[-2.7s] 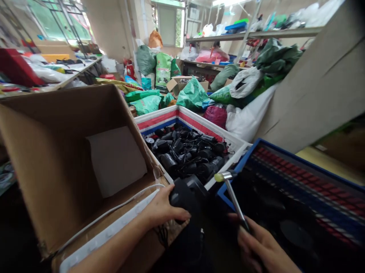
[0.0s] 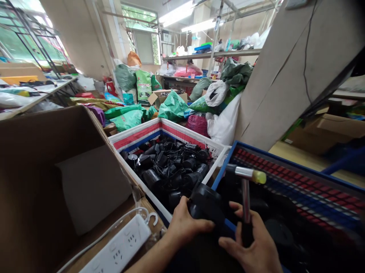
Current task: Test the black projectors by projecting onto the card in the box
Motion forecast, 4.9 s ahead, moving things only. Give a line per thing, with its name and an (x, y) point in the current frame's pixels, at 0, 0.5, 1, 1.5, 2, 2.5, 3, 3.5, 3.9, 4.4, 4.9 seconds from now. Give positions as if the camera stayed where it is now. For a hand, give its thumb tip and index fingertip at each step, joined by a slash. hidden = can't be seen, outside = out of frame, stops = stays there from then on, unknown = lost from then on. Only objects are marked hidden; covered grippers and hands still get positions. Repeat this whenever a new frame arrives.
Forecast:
small mallet with yellow tip: (246, 199) (245, 191) (256, 208) (281, 209) (223, 204) (196, 202) (181, 200) (178, 198) (173, 219) stops
black projector with cord: (205, 206) (207, 223) (222, 246) (246, 244) hidden hidden hidden hidden hidden hidden hidden
black projector with cord: hidden hidden hidden hidden hidden hidden (183, 181) (171, 176) (149, 191) (130, 221) (88, 233)
left hand: (213, 227)/(199, 206) (208, 255)/(197, 218) outside/(206, 227) outside/(228, 212) (194, 250)/(187, 200) (145, 232)/(146, 213) (170, 183)/(169, 180) (162, 150)/(162, 154) (162, 150)/(155, 162) (125, 210)/(142, 215) outside/(61, 250)
right hand: (219, 230)/(232, 208) (226, 210)/(229, 200) (265, 268)/(240, 213) (294, 266)/(262, 216) unknown

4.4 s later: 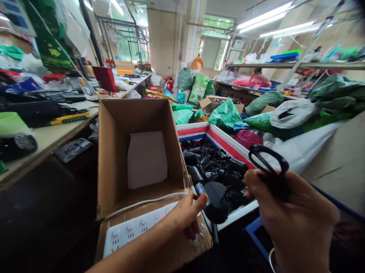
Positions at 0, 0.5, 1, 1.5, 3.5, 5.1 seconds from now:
black projector with cord: (214, 202) (176, 191) (122, 188) (121, 199) (139, 193) (180, 217)
left hand: (207, 190)/(203, 202) (162, 206)/(166, 193) (100, 211)/(104, 193) (101, 218)/(103, 200) (134, 212)/(130, 202) (160, 251)/(164, 237)
right hand: (245, 174)/(251, 176) (246, 193)/(249, 184) (196, 203)/(195, 206) (183, 211)/(176, 215) unknown

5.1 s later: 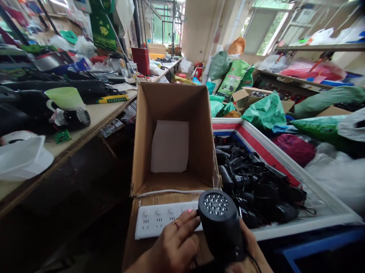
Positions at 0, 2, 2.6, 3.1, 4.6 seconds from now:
black projector with cord: hidden (273, 193) (250, 180) (248, 209) (217, 210)
left hand: (197, 254)/(200, 240) (208, 219)/(204, 205) (215, 210)/(214, 194) (218, 194)/(239, 219) (203, 224)/(196, 200)

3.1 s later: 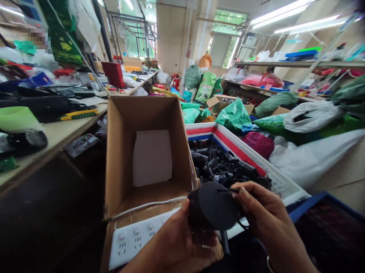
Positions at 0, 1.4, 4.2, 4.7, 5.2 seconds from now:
black projector with cord: (213, 206) (193, 214) (164, 203) (174, 206) (184, 209)
left hand: (189, 198)/(210, 217) (175, 231)/(171, 208) (149, 227)/(154, 214) unknown
right hand: (239, 191)/(233, 190) (207, 206)/(206, 203) unknown

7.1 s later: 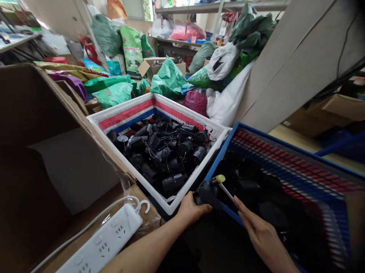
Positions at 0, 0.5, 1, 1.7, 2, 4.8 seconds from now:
small mallet with yellow tip: (229, 195) (244, 195) (256, 197) (227, 214) (241, 188) (173, 190)
black projector with cord: (206, 194) (207, 194) (199, 199) (205, 200) (214, 207) hidden
left hand: (211, 208)/(202, 196) (211, 208)/(201, 198) (185, 192)/(208, 211) (212, 223)/(195, 190) (207, 230)/(199, 192) (104, 243)/(116, 218)
right hand: (241, 214)/(234, 198) (251, 217)/(247, 201) (253, 215)/(251, 202) (216, 219)/(229, 211) (230, 201)/(225, 190) (193, 122)/(189, 133)

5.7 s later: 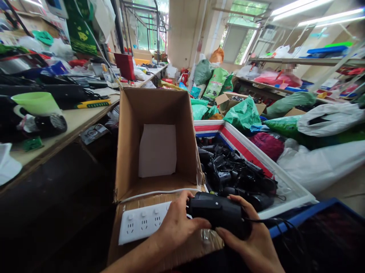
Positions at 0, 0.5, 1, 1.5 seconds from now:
black projector with cord: (217, 212) (204, 197) (176, 181) (160, 177)
left hand: (208, 224)/(198, 202) (190, 205)/(189, 201) (157, 189)/(154, 183) (141, 190)/(139, 185)
right hand: (220, 226)/(229, 198) (228, 221)/(217, 207) (216, 256)/(215, 262) (196, 202)/(195, 203)

